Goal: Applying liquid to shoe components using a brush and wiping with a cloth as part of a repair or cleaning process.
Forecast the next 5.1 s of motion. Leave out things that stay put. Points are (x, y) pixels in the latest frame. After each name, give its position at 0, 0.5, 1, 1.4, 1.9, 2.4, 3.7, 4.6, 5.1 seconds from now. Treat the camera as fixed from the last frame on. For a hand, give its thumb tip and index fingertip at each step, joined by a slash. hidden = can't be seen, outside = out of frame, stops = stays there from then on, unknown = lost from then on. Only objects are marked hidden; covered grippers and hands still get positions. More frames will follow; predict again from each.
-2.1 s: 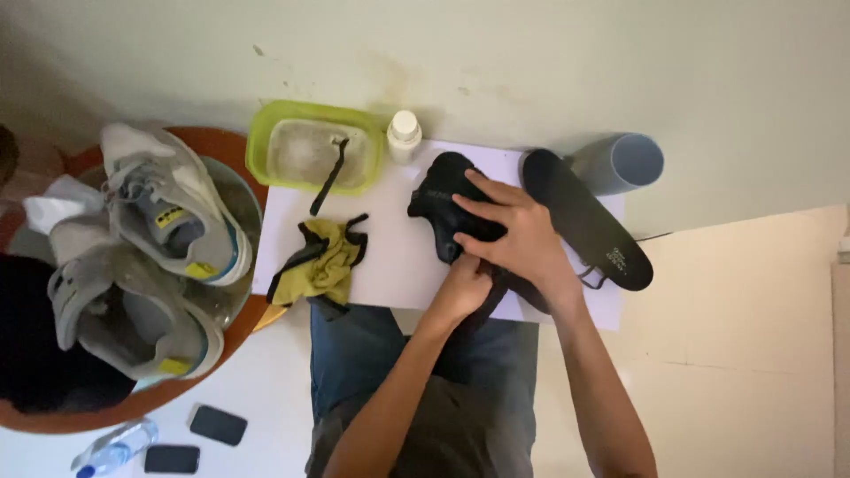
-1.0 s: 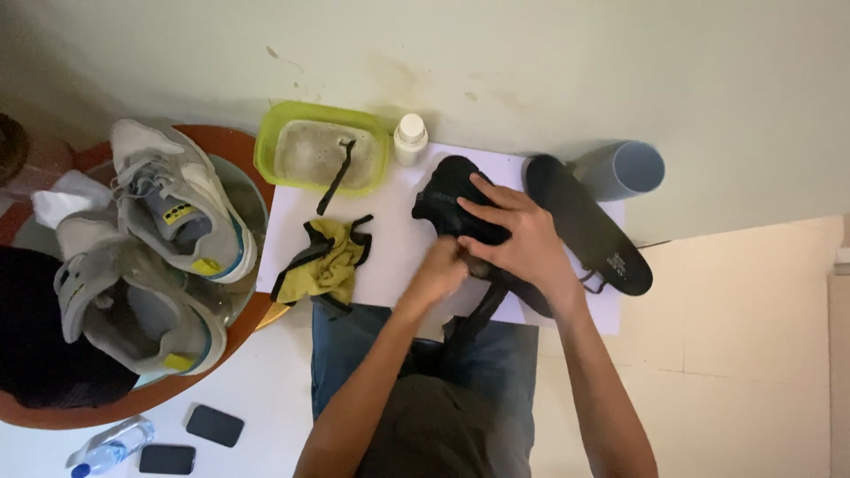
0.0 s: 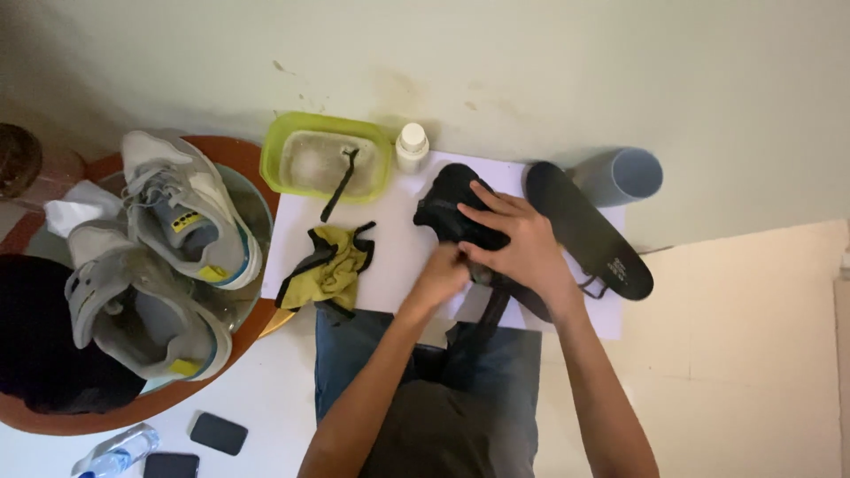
left hand: (467, 281)/(485, 273) (464, 270)/(476, 273) (469, 261)/(476, 276) (473, 272)/(490, 270) (477, 295)/(492, 273) (459, 298)/(483, 269) (434, 266)/(430, 293) (443, 246)/(441, 261) (443, 251)/(437, 267)

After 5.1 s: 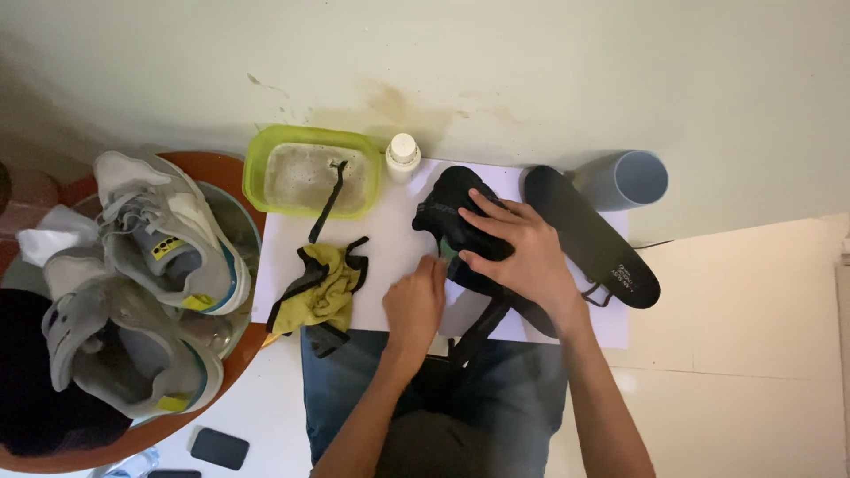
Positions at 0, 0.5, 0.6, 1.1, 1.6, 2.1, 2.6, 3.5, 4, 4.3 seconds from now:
green cleaning brush: (445, 256) (441, 266) (440, 246) (446, 251) (444, 264) (428, 243) (429, 240) (424, 242) (429, 242) (417, 266)
left hand: (441, 261)/(436, 277) (433, 276)/(428, 289) (442, 252)/(433, 265) (448, 255)/(439, 278) (439, 265)/(431, 279) (425, 247)/(419, 259) (426, 246)/(420, 259) (420, 258)/(417, 255) (429, 267)/(424, 246) (412, 279)/(411, 275)
right hand: (462, 253)/(457, 215) (461, 257)/(454, 218) (463, 255)/(457, 215) (465, 256)/(459, 215) (461, 262)/(455, 219) (463, 265)/(454, 222) (464, 264)/(456, 219) (467, 266)/(455, 218) stops

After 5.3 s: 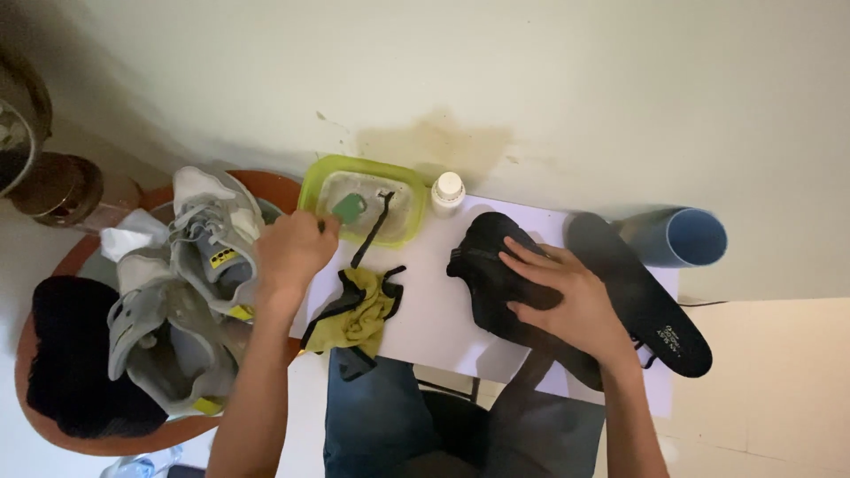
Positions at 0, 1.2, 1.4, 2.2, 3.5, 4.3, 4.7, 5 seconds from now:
green cleaning brush: (340, 215) (327, 218) (342, 257) (456, 314) (447, 305) (460, 287) (447, 296) (441, 312)
left hand: (320, 217)/(316, 250) (315, 238)/(333, 253) (326, 290)/(342, 286) (451, 342)/(463, 347) (437, 332)/(448, 330) (455, 300)/(467, 303) (438, 312)/(449, 324) (430, 328)/(438, 354)

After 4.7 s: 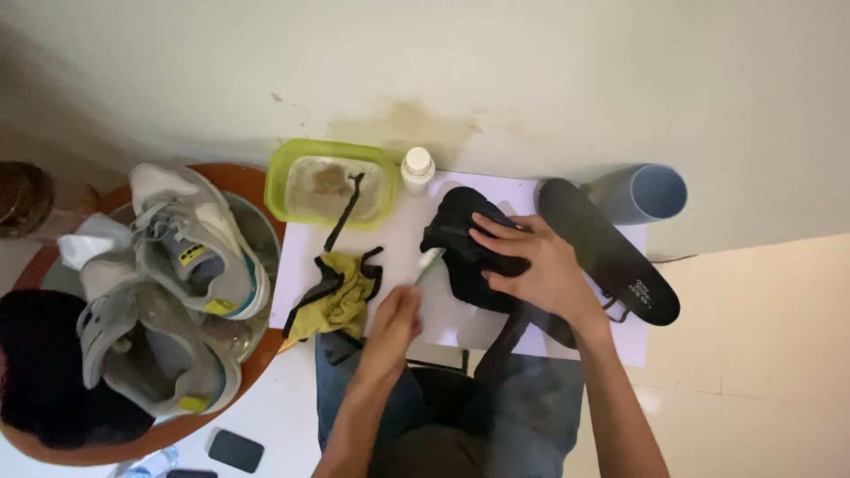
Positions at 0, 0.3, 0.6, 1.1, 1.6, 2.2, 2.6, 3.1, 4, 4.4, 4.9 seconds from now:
green cleaning brush: (424, 274) (418, 289) (440, 267) (448, 274) (448, 271) (481, 284) (464, 265) (466, 259) (480, 280) (481, 272) (479, 279)
left hand: (416, 289)/(427, 300) (408, 306)/(418, 331) (430, 271)/(443, 293) (433, 280)/(451, 303) (434, 280)/(455, 297) (480, 298)/(502, 305) (478, 281)/(494, 281) (480, 276)/(490, 273) (493, 313)/(510, 305) (503, 304)/(514, 295) (493, 315)/(503, 309)
right hand: (488, 277)/(473, 237) (486, 272)/(471, 235) (486, 277)/(474, 238) (494, 272)/(480, 232) (493, 272)/(480, 232) (493, 274)/(475, 233) (493, 280)/(477, 234) (497, 274)/(482, 227) stops

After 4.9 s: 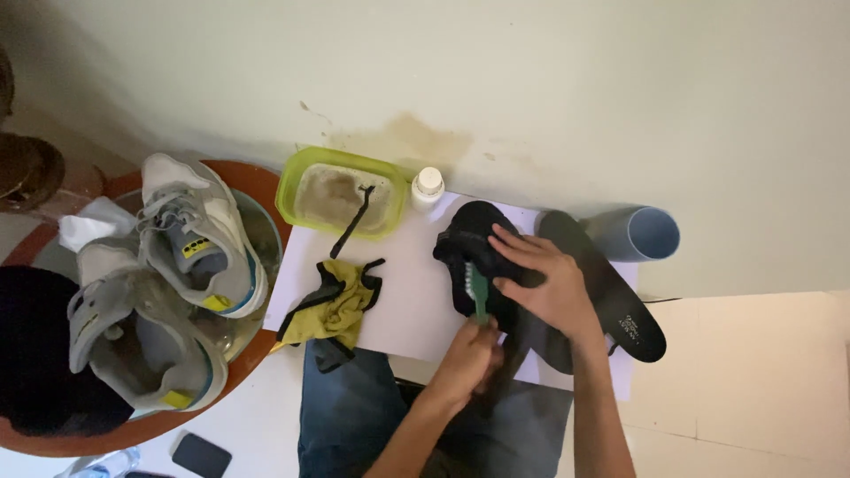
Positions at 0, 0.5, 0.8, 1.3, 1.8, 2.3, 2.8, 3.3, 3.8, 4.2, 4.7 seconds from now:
green cleaning brush: (479, 297) (303, 229) (324, 209) (304, 197) (312, 210) (454, 296) (471, 288) (482, 293) (473, 279) (464, 264) (476, 291)
left hand: (491, 333)/(501, 329) (298, 263)/(302, 284) (317, 214)/(310, 215) (282, 200)/(274, 197) (295, 229)/(288, 221) (448, 331)/(442, 306) (472, 317)/(477, 312) (493, 329)/(495, 335) (494, 312)/(495, 323) (483, 291)/(484, 305) (487, 319)/(502, 327)

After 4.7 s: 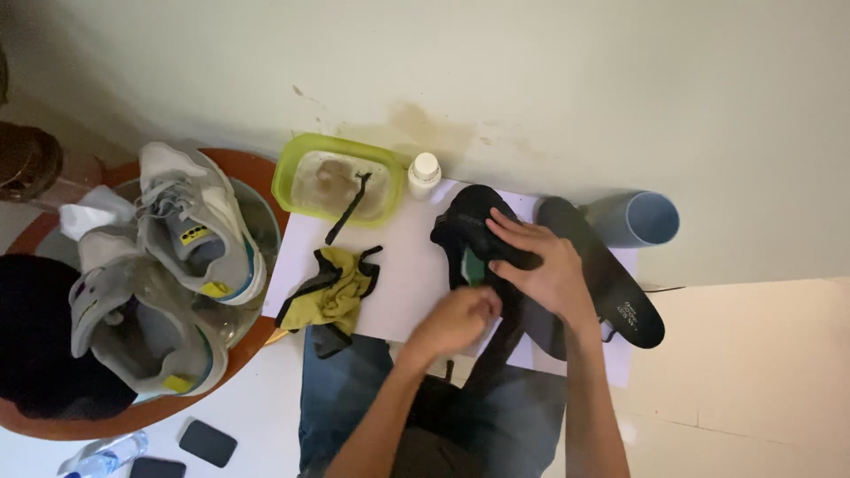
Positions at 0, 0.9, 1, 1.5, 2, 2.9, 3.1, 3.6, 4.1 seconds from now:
green cleaning brush: (474, 275) (441, 256) (442, 261) (448, 266) (458, 280) (459, 265) (440, 290) (442, 289) (438, 282)
left hand: (484, 303)/(500, 311) (422, 260)/(428, 240) (421, 265)/(428, 258) (428, 266)/(434, 279) (435, 280)/(437, 296) (444, 268)/(448, 279) (420, 296)/(422, 306) (425, 292)/(426, 304) (421, 284)/(421, 296)

